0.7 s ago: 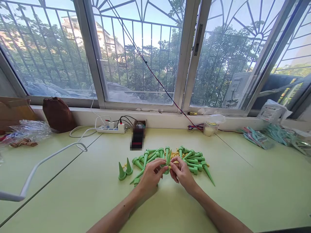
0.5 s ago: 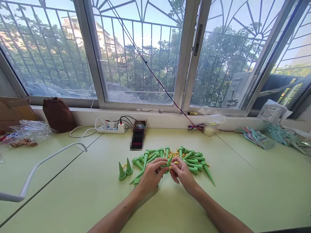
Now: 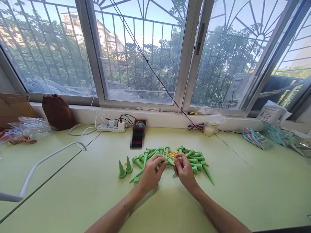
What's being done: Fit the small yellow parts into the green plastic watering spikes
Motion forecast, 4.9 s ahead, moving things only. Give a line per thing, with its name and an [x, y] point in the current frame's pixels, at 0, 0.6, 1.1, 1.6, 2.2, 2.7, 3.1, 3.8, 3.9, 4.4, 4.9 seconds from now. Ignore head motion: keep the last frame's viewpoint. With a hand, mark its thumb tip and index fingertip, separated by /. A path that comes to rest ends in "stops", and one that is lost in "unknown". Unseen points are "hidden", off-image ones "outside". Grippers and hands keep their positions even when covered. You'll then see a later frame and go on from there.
green plastic watering spike: [171, 162] [169, 167] [168, 168] [167, 166] [165, 164] [165, 168] [164, 168] [163, 169] [163, 169] [163, 171] [163, 180]
small yellow plastic valve: hidden hidden hidden [171, 164] [168, 163] [168, 164] [167, 167] [166, 169] [165, 170] [166, 169] [169, 181]
left hand: [167, 162]/[167, 164] [169, 163]/[166, 175] [169, 163]/[165, 173] [168, 169]/[173, 166] [167, 163]/[167, 166] [167, 160]/[166, 167] [166, 159]/[168, 163] [167, 160]/[169, 161] [167, 160]/[169, 161] [167, 162]/[167, 163] [167, 169]/[170, 162]
right hand: [175, 157]/[175, 160] [172, 161]/[172, 164] [172, 160]/[172, 164] [171, 159]/[173, 162] [169, 161]/[171, 164] [167, 164]/[170, 167] [166, 167]/[168, 169] [164, 172]/[166, 171] [163, 173]/[165, 171] [165, 169]/[167, 170] [172, 160]/[171, 165]

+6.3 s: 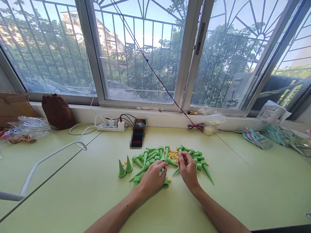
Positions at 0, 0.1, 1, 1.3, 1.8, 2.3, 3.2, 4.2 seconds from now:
right hand: [180, 154]/[178, 158] [180, 153]/[178, 157] [173, 160]/[170, 159] [172, 160]/[169, 159] [171, 160]/[169, 159] [171, 161]/[169, 160] stops

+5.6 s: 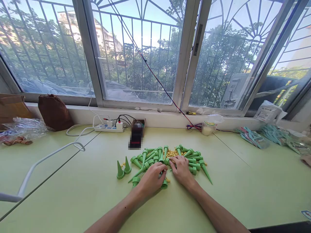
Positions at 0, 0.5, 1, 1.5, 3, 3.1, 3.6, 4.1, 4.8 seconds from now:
left hand: [165, 171]/[169, 173] [165, 171]/[169, 174] [165, 170]/[169, 173] [165, 170]/[169, 173] [165, 170]/[169, 174] [165, 170]/[169, 174] [168, 170]/[169, 173] [170, 178]/[166, 184] [172, 183]/[170, 182]

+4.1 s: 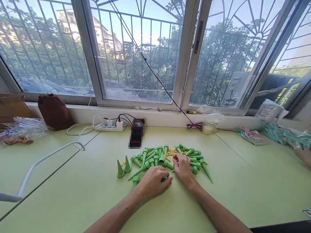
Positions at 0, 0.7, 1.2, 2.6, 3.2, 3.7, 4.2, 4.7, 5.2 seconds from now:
left hand: [171, 177]/[166, 183] [172, 182]/[170, 181] [168, 168]/[167, 168] [161, 160]/[163, 150] [161, 161]/[164, 153] [162, 162]/[165, 155] stops
right hand: [175, 159]/[173, 161] [172, 158]/[168, 160] [174, 154]/[171, 156] [170, 158]/[168, 155] [169, 159]/[167, 156] [168, 160]/[166, 157] stops

